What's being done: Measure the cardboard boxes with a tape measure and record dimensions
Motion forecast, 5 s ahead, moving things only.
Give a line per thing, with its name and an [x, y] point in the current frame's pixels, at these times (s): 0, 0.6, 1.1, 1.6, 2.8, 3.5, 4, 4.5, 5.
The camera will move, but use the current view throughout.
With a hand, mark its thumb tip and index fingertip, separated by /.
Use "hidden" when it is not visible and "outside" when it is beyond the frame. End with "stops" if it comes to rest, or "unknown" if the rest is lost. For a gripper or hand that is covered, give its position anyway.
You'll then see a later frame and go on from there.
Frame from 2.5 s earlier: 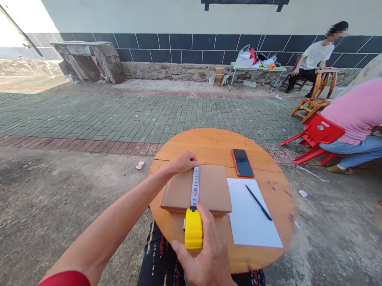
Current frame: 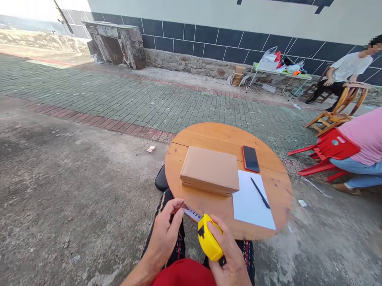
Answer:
yellow tape measure: [209, 238] [202, 210] [200, 194] stops
brown cardboard box: [210, 171] [210, 171] [210, 171] [204, 162] [199, 160] stops
black pen: [260, 192] [260, 192] [260, 192] [260, 192] [270, 188] [294, 205] [272, 184] [260, 182] [253, 183]
left hand: [184, 207]/[188, 203] [184, 227]/[188, 216] [182, 205]/[181, 194] [184, 177]/[181, 166] [226, 234]/[234, 225] [241, 219]/[245, 207] [241, 218]/[244, 205] [240, 213]/[242, 199] [244, 213]/[243, 199]
right hand: [217, 247]/[208, 224] [210, 223]/[197, 205] [237, 210]/[238, 197] [224, 189]/[229, 175] [276, 197]/[273, 194] [303, 205]/[290, 202] [280, 180]/[265, 177] [252, 175]/[249, 177] [245, 176]/[243, 179]

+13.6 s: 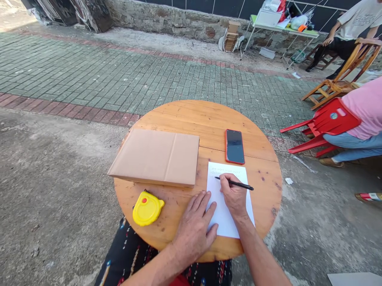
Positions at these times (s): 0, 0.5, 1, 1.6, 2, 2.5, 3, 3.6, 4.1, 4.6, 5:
black pen: [235, 183] [238, 183] [236, 182] [236, 182] [237, 183] [245, 185] [235, 199] stops
left hand: [214, 224]/[217, 205] [213, 224]/[217, 205] [214, 224]/[217, 205] [214, 224]/[217, 205] [214, 224]/[217, 205] [213, 224]/[217, 206] [212, 225]/[217, 207] [215, 226]/[217, 207] [219, 226]/[222, 207] [126, 275]/[133, 261] [98, 203]/[99, 182]
right hand: [222, 176]/[220, 179] [225, 175]/[223, 179] [224, 175]/[222, 179] [224, 175]/[221, 179] [224, 176]/[222, 180] [233, 174]/[230, 175] [239, 193]/[228, 184] [224, 209]/[221, 196] [232, 204]/[231, 192] [219, 243]/[214, 232] [140, 223]/[146, 198]

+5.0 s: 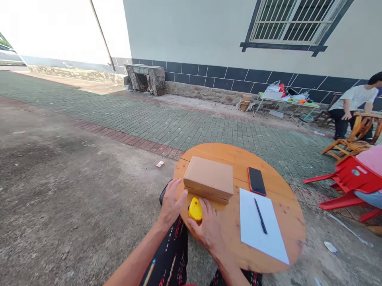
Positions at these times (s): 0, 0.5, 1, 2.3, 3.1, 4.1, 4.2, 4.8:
yellow tape measure: [195, 210] [212, 220] [212, 220] [218, 230] [250, 257] [254, 170] [254, 171] [261, 177]
left hand: [185, 191]/[183, 180] [193, 170]/[195, 168] [192, 191]/[192, 179] [198, 227]/[200, 223] [185, 212]/[180, 222] [198, 159]/[196, 159] [198, 159]/[196, 159] [202, 160]/[194, 164]
right hand: [194, 218]/[199, 200] [220, 220]/[228, 205] [233, 200]/[234, 191] [231, 228]/[213, 225] [251, 271]/[237, 249] [252, 170]/[252, 167] [253, 170]/[253, 167] [260, 177]/[258, 173]

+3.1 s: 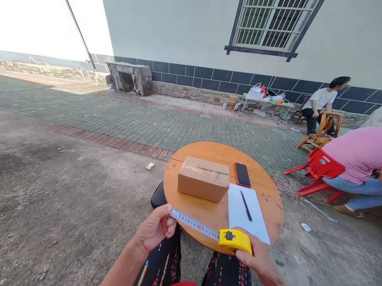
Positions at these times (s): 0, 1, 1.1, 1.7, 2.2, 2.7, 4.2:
yellow tape measure: [235, 240] [238, 164] [238, 165] [244, 170] [244, 170] [245, 170] [220, 207]
left hand: [175, 207]/[171, 218] [187, 158]/[186, 158] [188, 158]/[186, 158] [191, 158]/[183, 163] [191, 157]/[184, 163] [191, 157]/[184, 163] [225, 164]/[221, 164]
right hand: [236, 252]/[225, 236] [236, 164]/[237, 161] [237, 164]/[237, 162] [244, 170]/[242, 166] [244, 172]/[242, 168] [243, 172]/[242, 165] [214, 207]/[227, 190]

